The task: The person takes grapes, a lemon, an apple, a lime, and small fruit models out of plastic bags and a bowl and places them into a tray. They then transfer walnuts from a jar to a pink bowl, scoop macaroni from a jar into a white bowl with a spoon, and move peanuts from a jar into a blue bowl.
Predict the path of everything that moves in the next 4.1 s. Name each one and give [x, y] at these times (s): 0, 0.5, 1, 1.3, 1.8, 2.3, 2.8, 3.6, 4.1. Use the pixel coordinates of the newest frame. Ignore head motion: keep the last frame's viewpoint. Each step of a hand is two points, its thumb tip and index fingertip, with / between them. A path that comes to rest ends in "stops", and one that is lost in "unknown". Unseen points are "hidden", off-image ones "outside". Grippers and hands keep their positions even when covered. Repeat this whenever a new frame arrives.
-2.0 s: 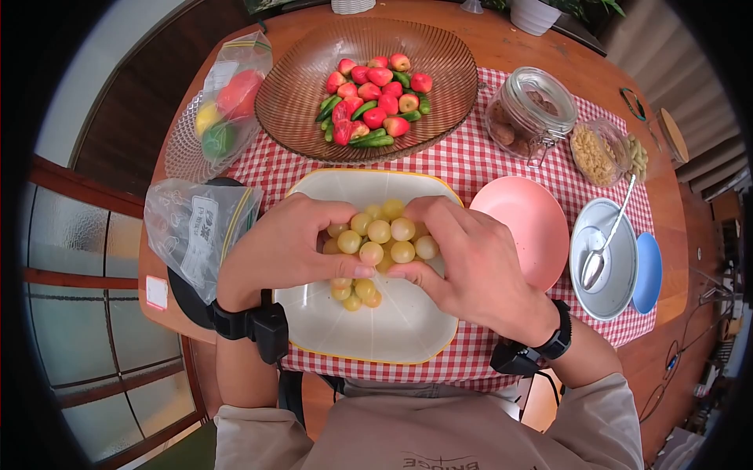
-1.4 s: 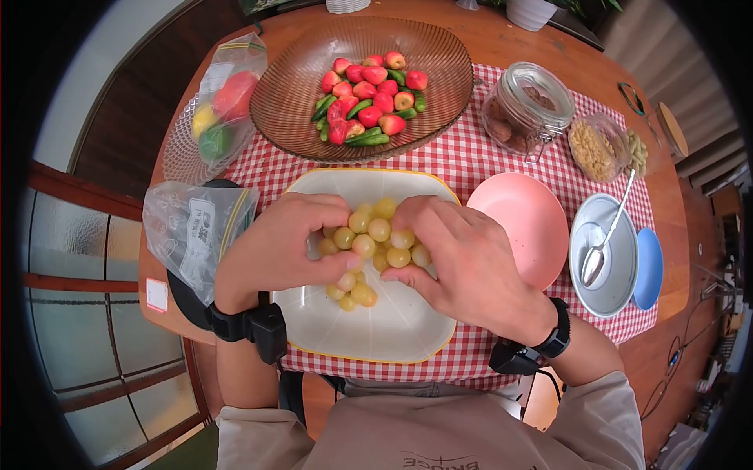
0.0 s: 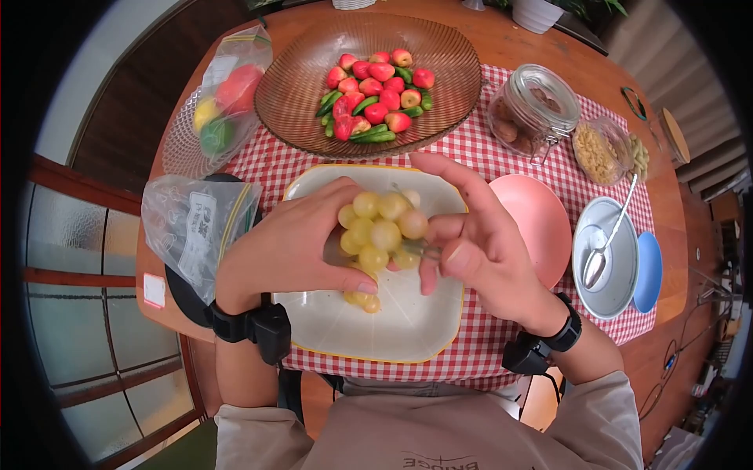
bunch of green grapes: [376, 239] [372, 248] [378, 257] [394, 264] [374, 238] [372, 230] [368, 243] [378, 232] [368, 240]
left hand: [365, 290]/[373, 207] [352, 275]/[357, 262] [351, 207]/[343, 201] [368, 266]/[372, 224] [373, 229]/[376, 182] [361, 288]/[358, 209] [349, 250]/[360, 176] [357, 262]/[354, 221] [344, 226]/[347, 205]
right hand: [427, 263]/[414, 171] [424, 279]/[357, 253] [401, 277]/[397, 204] [437, 212]/[435, 205] [409, 276]/[385, 218] [416, 273]/[381, 247] [412, 270]/[394, 219] [409, 257]/[417, 214] [415, 280]/[402, 242]

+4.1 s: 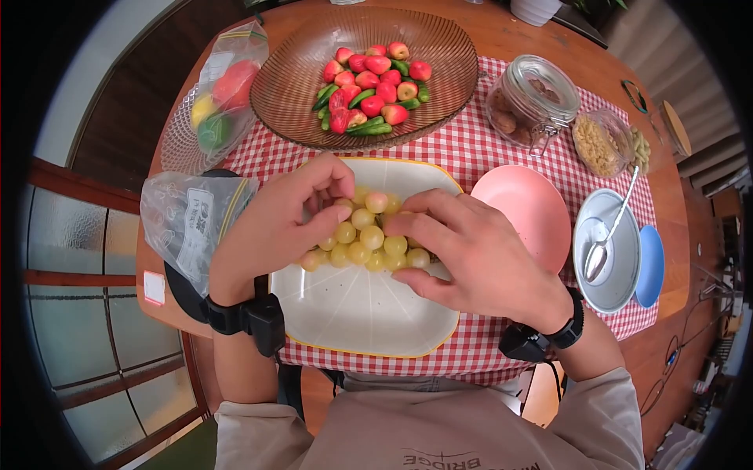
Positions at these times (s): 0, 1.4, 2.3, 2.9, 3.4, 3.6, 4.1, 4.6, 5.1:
bunch of green grapes: [365, 233] [362, 196] [367, 251] [368, 255] [373, 227] [370, 230] [364, 237] [365, 225] [343, 252]
left hand: [341, 219]/[342, 198] [353, 219]/[346, 143] [350, 214]/[345, 194] [327, 210]/[302, 200] [355, 266]/[365, 215] [334, 231]/[359, 196] [353, 259]/[366, 204] [345, 239]/[352, 191] [337, 214]/[335, 207]
right hand: [412, 273]/[399, 234] [437, 235]/[431, 158] [391, 264]/[398, 188] [390, 305]/[370, 228] [411, 260]/[385, 181] [431, 244]/[393, 174] [401, 280]/[376, 209] [410, 240]/[417, 176] [402, 252]/[369, 207]

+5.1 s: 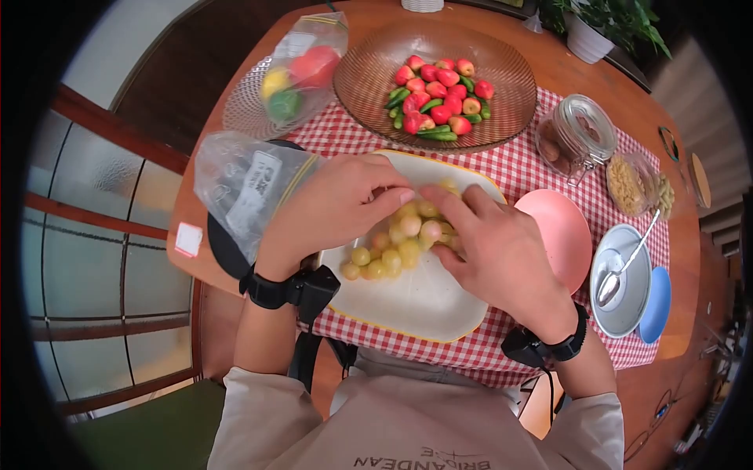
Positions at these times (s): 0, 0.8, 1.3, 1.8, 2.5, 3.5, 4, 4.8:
bunch of green grapes: [400, 235] [481, 179] [578, 100] [561, 160] [467, 180] [442, 214] [430, 231] [256, 94]
clear zip bag: [249, 186] [299, 183] [467, 222] [509, 261] [504, 182] [464, 152] [463, 184] [220, 48]
left hand: [401, 201]/[398, 195] [293, 166]/[282, 172] [492, 145]/[464, 130] [542, 193]/[555, 176] [478, 110]/[526, 83] [485, 12]/[488, 4] [441, 27]/[472, 33] [147, 12]/[130, 32]
right hand: [450, 244]/[432, 200] [590, 151]/[531, 115] [698, 91]/[635, 49] [677, 110]/[619, 83] [519, 261]/[538, 141] [382, 266]/[398, 249] [499, 203]/[509, 207] [578, 163]/[563, 157]

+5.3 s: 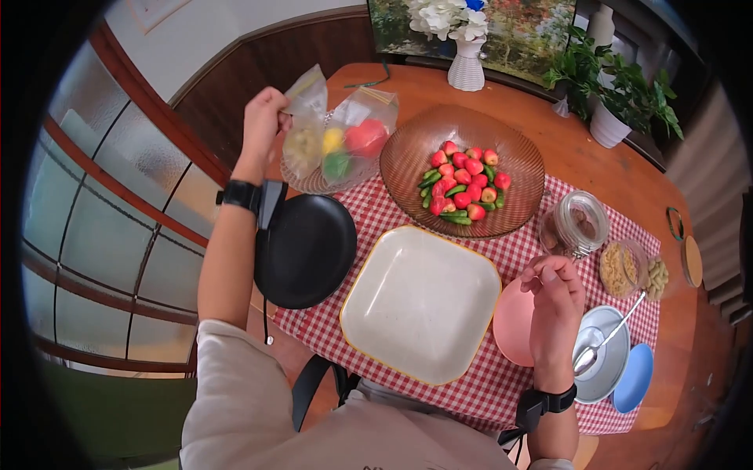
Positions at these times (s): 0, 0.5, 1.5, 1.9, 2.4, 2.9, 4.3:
bunch of green grapes: [301, 148] [312, 151] [338, 159] stops
clear zip bag: [304, 129] [352, 149] stops
clear zip bag: [356, 133] [363, 133] [407, 137] [457, 278] [440, 299] [434, 304] [402, 303]
yellow lemon: [333, 140] [333, 140] [412, 129] [421, 263] [413, 278] [403, 295] [386, 314]
large red apple: [366, 137] [366, 137] [400, 146] [457, 299] [433, 315] [439, 315] [437, 295]
green lime: [337, 166] [337, 166] [364, 195] [408, 312] [384, 319] [369, 313] [388, 268]
left hand: [287, 98]/[282, 107] [362, 78]/[372, 59] [366, 76]/[370, 64] [436, 268]/[463, 234] [420, 254]/[423, 224] [444, 212]/[441, 205] [373, 273]/[382, 251]
right hand: [549, 270]/[540, 268] [538, 274]/[530, 270] [548, 278]/[538, 272] [521, 293]/[520, 282] [458, 340]/[458, 299] [441, 337]/[436, 274] [445, 312]/[451, 275]

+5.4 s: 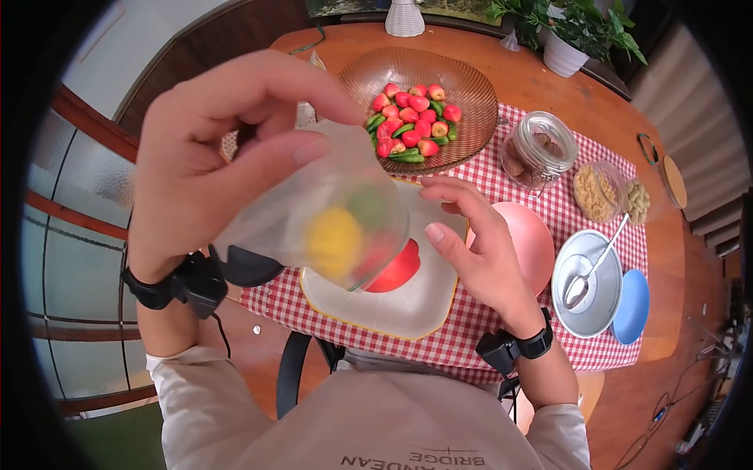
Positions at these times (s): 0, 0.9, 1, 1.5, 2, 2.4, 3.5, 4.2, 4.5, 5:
clear zip bag: [320, 211] [271, 202] [255, 211] [246, 194] stops
yellow lemon: [334, 241] [417, 241] [418, 239] [425, 243] [416, 226] [419, 222] [426, 208] [414, 219] [416, 215] [422, 210]
green lime: [367, 206] [359, 243] stops
left hand: [305, 154]/[328, 121] [227, 152]/[234, 143] [223, 160]/[228, 157] [254, 148]/[258, 126] [397, 210]/[411, 199] [420, 239]/[426, 212] [424, 238]/[427, 203] [406, 250]/[421, 205] [409, 245]/[422, 201] [419, 240]/[428, 200]
right hand: [425, 234]/[429, 196] [416, 260]/[405, 228] [419, 262]/[406, 231] [422, 264]/[409, 230] [413, 249]/[415, 192] [423, 249]/[414, 192] [457, 212]/[450, 177] [428, 246]/[416, 191] [425, 246]/[420, 189] [438, 236]/[431, 182]

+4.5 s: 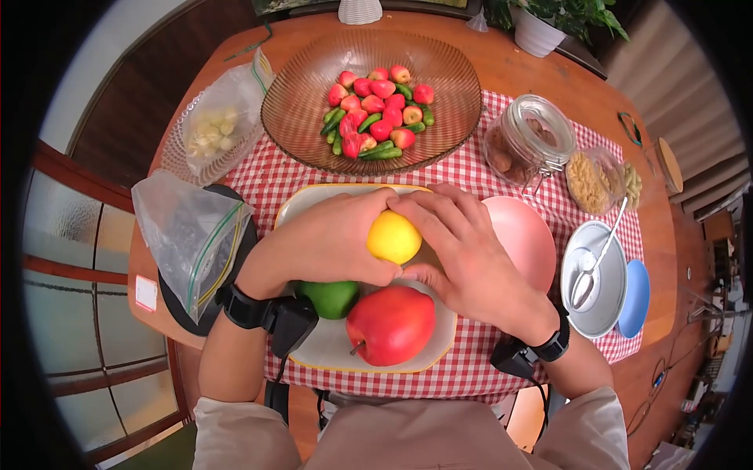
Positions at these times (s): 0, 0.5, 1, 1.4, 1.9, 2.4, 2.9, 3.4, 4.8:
left hand: [390, 276]/[398, 216] [402, 268]/[406, 213] [407, 266]/[414, 211] [402, 265]/[411, 210] [403, 260]/[389, 223] [402, 258]/[393, 210] [410, 249]/[394, 230] [410, 249]/[392, 230] [401, 258]/[391, 213]
right hand: [410, 273]/[397, 206] [424, 260]/[411, 195] [424, 257]/[412, 192] [421, 254]/[408, 193] [413, 264]/[390, 201] [403, 269]/[399, 197] [395, 270]/[405, 203] [396, 267]/[407, 199] [398, 251]/[399, 195]

